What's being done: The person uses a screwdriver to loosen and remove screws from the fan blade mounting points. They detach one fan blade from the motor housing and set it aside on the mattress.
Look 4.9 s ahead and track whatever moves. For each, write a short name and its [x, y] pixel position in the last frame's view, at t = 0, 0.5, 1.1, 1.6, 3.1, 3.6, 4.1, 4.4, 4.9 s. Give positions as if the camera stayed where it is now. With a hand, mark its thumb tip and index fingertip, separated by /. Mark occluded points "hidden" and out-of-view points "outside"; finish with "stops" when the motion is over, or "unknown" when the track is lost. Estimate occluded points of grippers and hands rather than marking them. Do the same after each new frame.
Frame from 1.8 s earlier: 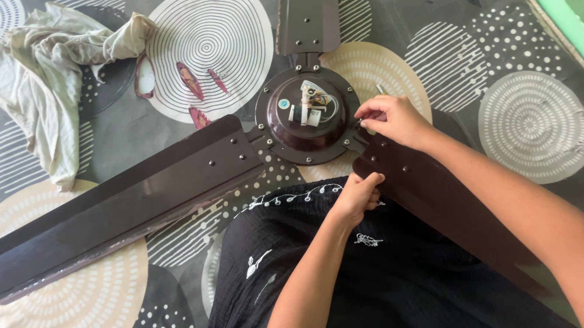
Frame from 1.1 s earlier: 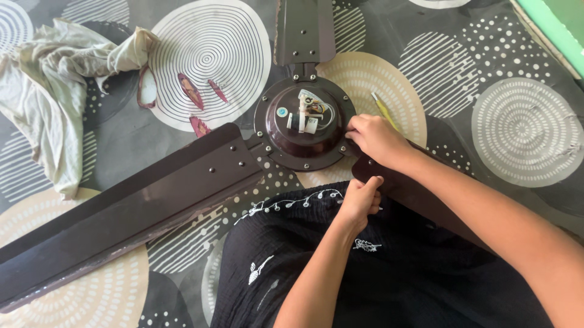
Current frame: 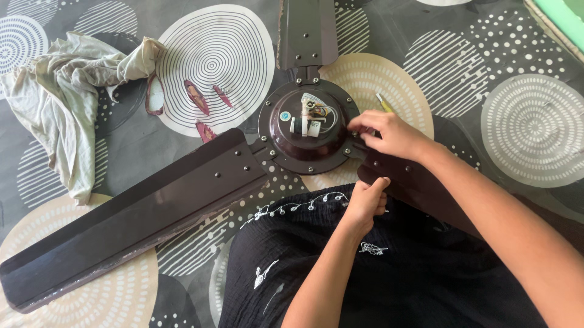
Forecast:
right hand: [363, 137]/[352, 129] [358, 139]/[353, 132] [356, 138]/[352, 133] [354, 138]/[357, 130] [365, 133]/[359, 128] [357, 133]/[350, 130] [353, 136]/[354, 131] [356, 139]/[347, 132] [354, 144]/[348, 128]

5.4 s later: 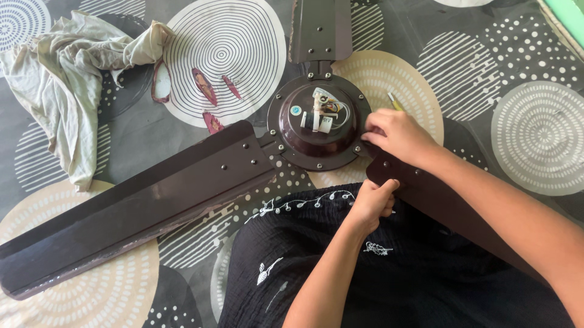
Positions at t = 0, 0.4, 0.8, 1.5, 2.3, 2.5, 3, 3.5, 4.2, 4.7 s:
dark brown three-blade ceiling fan: [319, 120] [321, 121] [322, 121] [320, 122] [319, 123] [320, 123] [318, 125] [318, 125] [317, 136] [314, 106]
left hand: [398, 182]/[389, 192] [398, 181]/[390, 191] [399, 182]/[391, 191] [398, 182]/[390, 190] [397, 182]/[391, 188] [397, 183]/[391, 188] [330, 156]/[349, 166] [276, 169]/[286, 184] [132, 251]/[148, 267] [138, 253]/[146, 278]
right hand: [366, 138]/[372, 130] [369, 137]/[367, 130] [366, 138]/[363, 133] [372, 136]/[359, 128] [366, 140]/[363, 129] [369, 138]/[361, 134] [361, 138]/[363, 131] [371, 137]/[365, 135] [436, 196]/[423, 203] [431, 152]/[425, 161]

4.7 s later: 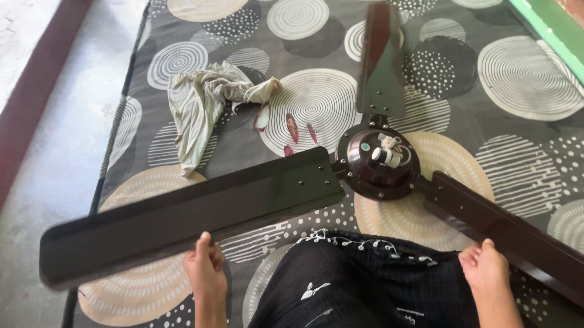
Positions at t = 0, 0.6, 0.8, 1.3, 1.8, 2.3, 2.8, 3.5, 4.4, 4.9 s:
dark brown three-blade ceiling fan: [379, 160] [366, 142] [366, 144] [372, 137] [386, 144] [416, 150] [397, 138] [452, 172] stops
left hand: [206, 233]/[204, 255] [211, 238]/[211, 257] [210, 235]/[212, 250] [232, 253]/[234, 270] [312, 290]/[312, 299] [433, 321]/[436, 323] [385, 251]/[394, 239] [400, 156]/[400, 120] [408, 143]/[410, 106] [408, 139]/[409, 106]
right hand: [487, 238]/[479, 245] [506, 219]/[494, 215] [514, 201]/[505, 201] [513, 180]/[513, 179] [503, 167]/[479, 189] [438, 239]/[430, 250] [520, 227]/[519, 235] [454, 160]/[458, 124] [457, 155]/[454, 115] [457, 148]/[461, 109]

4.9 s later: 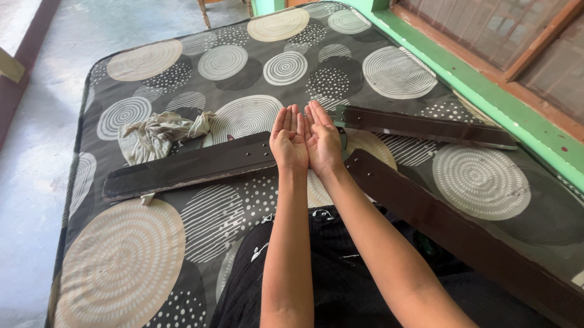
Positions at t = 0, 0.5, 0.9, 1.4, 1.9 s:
left hand: [290, 129]/[285, 107] [295, 127]/[290, 104] [296, 127]/[288, 104] [301, 123]/[293, 99] [302, 121]/[295, 99]
right hand: [314, 126]/[313, 102] [320, 125]/[317, 100] [320, 124]/[317, 99] [326, 119]/[332, 99] [324, 117]/[324, 94]

